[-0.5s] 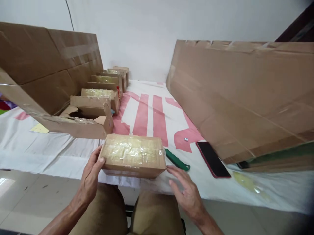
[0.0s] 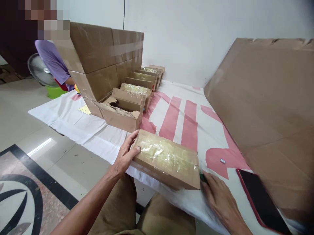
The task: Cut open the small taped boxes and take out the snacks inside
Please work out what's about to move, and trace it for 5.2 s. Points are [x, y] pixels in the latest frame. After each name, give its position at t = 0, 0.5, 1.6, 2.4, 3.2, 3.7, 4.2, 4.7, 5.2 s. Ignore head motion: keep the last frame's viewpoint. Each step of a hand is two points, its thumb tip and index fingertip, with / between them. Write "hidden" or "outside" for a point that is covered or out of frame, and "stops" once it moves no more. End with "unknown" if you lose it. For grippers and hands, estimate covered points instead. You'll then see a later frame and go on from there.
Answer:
small taped cardboard box: [167, 159] [164, 159] [159, 159] [163, 162] [164, 161] [164, 161] [167, 163] [168, 162] [168, 165]
green utility knife: [203, 178] [182, 148] [141, 137] [151, 141] [159, 150] [185, 162] [211, 174] [236, 185] [224, 209]
left hand: [139, 146]/[138, 130] [139, 147]/[143, 132] [139, 149]/[141, 132] [137, 150]/[141, 133] [137, 150]/[141, 133] [138, 151]/[144, 137] [139, 150]/[145, 138] [141, 146]/[141, 134] [140, 156]/[137, 145]
right hand: [207, 182]/[202, 171] [198, 160]/[190, 149] [163, 146]/[156, 141] [162, 148]/[158, 145] [173, 156]/[172, 155] unknown

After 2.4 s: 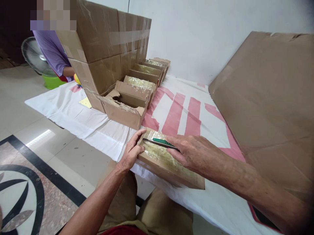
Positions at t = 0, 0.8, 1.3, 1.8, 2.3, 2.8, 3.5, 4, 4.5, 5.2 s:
small taped cardboard box: [169, 162] [170, 161] [171, 161] [174, 164] [175, 163] [177, 168] [177, 165] [174, 171] [179, 173] [177, 162]
green utility knife: [163, 143] [169, 149] [190, 160] [213, 171] [237, 183] [218, 196] stops
red snack packet: hidden hidden hidden hidden hidden hidden hidden [173, 160] [173, 160] [165, 152]
left hand: [142, 148]/[146, 130] [142, 148]/[146, 131] [143, 148]/[149, 135] [143, 148]/[150, 135] [146, 144]/[146, 131] [145, 155]/[142, 143] [148, 155]/[144, 147] [133, 159]/[137, 151] [147, 165]/[159, 168] [147, 164]/[159, 165]
right hand: [169, 147]/[164, 144] [179, 155]/[177, 155] unknown

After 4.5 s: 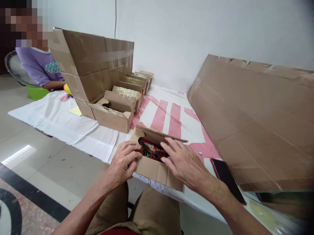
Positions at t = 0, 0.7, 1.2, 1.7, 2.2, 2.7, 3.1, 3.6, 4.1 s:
small taped cardboard box: [157, 158] [157, 152] [159, 154] [159, 156] [164, 141] [168, 138] stops
red snack packet: [153, 150] [148, 146] [149, 149] [170, 134] [199, 138] [158, 164] [179, 157] [114, 160] [110, 126]
left hand: [133, 157]/[143, 158] [134, 157]/[143, 156] [134, 155]/[142, 156] [135, 153]/[143, 151] [146, 141]/[152, 141] [144, 166]/[145, 145] [154, 161]/[153, 141] [99, 155]/[103, 146] [101, 127]/[100, 124]
right hand: [163, 155]/[160, 144] [157, 149]/[156, 146] [157, 149]/[156, 150] [187, 135]/[185, 135] [222, 143]/[222, 142] [182, 167]/[179, 158] [187, 166]/[192, 151] [130, 171]/[131, 160] [120, 135]/[124, 127]

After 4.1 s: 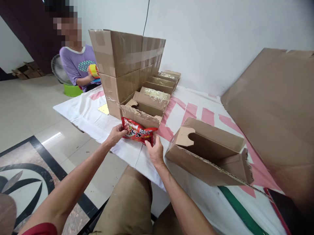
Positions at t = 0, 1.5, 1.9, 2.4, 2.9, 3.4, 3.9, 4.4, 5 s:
small taped cardboard box: [209, 155] [209, 155] [209, 155] [209, 155] [209, 155] [208, 156] [203, 165] [135, 132] [135, 127]
red snack packet: [139, 132] [142, 128] [144, 122] [144, 121] [150, 118] stops
left hand: [129, 131]/[127, 128] [141, 134]/[134, 122] [144, 128]/[138, 116] [145, 127]/[139, 114] [153, 146]/[152, 129] [191, 159]/[181, 137] [174, 169]/[165, 147] [119, 133]/[114, 126] [117, 119]/[114, 120]
right hand: [147, 142]/[151, 133] [152, 148]/[152, 140] [152, 148]/[153, 140] [151, 147]/[152, 140] [157, 187]/[151, 182] [235, 188]/[252, 169] [221, 201]/[255, 186] [150, 149]/[161, 133] [143, 148]/[154, 135]

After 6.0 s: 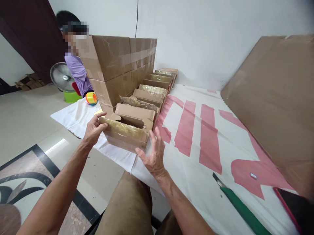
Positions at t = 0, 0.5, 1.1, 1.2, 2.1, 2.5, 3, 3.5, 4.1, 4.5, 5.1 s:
green utility knife: [240, 206] [240, 206] [240, 206] [240, 206] [240, 206] [240, 206] [240, 206] [240, 206] [235, 204] [212, 188] [212, 188]
tiny silver metal piece: [254, 176] [254, 176] [254, 176] [254, 176] [254, 176] [254, 176] [254, 176] [254, 176] [254, 176] [254, 176] [257, 181]
left hand: [108, 125]/[107, 114] [113, 125]/[108, 116] [115, 138]/[106, 128] [117, 138]/[107, 128] [119, 135]/[110, 125] [120, 137]/[109, 127] [144, 176]/[146, 163] [149, 180]/[153, 174] [149, 181]/[153, 175] stops
right hand: [136, 147]/[147, 131] [151, 125]/[159, 115] [138, 148]/[146, 128] [139, 146]/[145, 127] [149, 151]/[156, 133] [152, 160]/[153, 145] [164, 179]/[159, 176] [162, 182]/[156, 180] [242, 219]/[236, 205] [266, 202]/[254, 194] [263, 184]/[256, 184]

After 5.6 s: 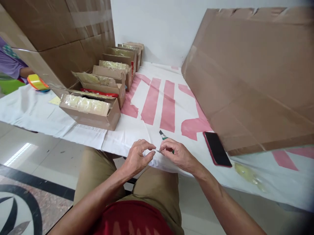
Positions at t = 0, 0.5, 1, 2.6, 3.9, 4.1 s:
tiny silver metal piece: [158, 151] [149, 152] hidden hidden hidden hidden
left hand: [153, 151]/[156, 150] [145, 153]/[148, 155] [132, 155]/[135, 156] [39, 101]/[45, 93] [90, 141]/[92, 133] [66, 129]/[59, 122]
right hand: [164, 150]/[161, 154] [153, 152]/[150, 155] [138, 150]/[137, 154] unknown

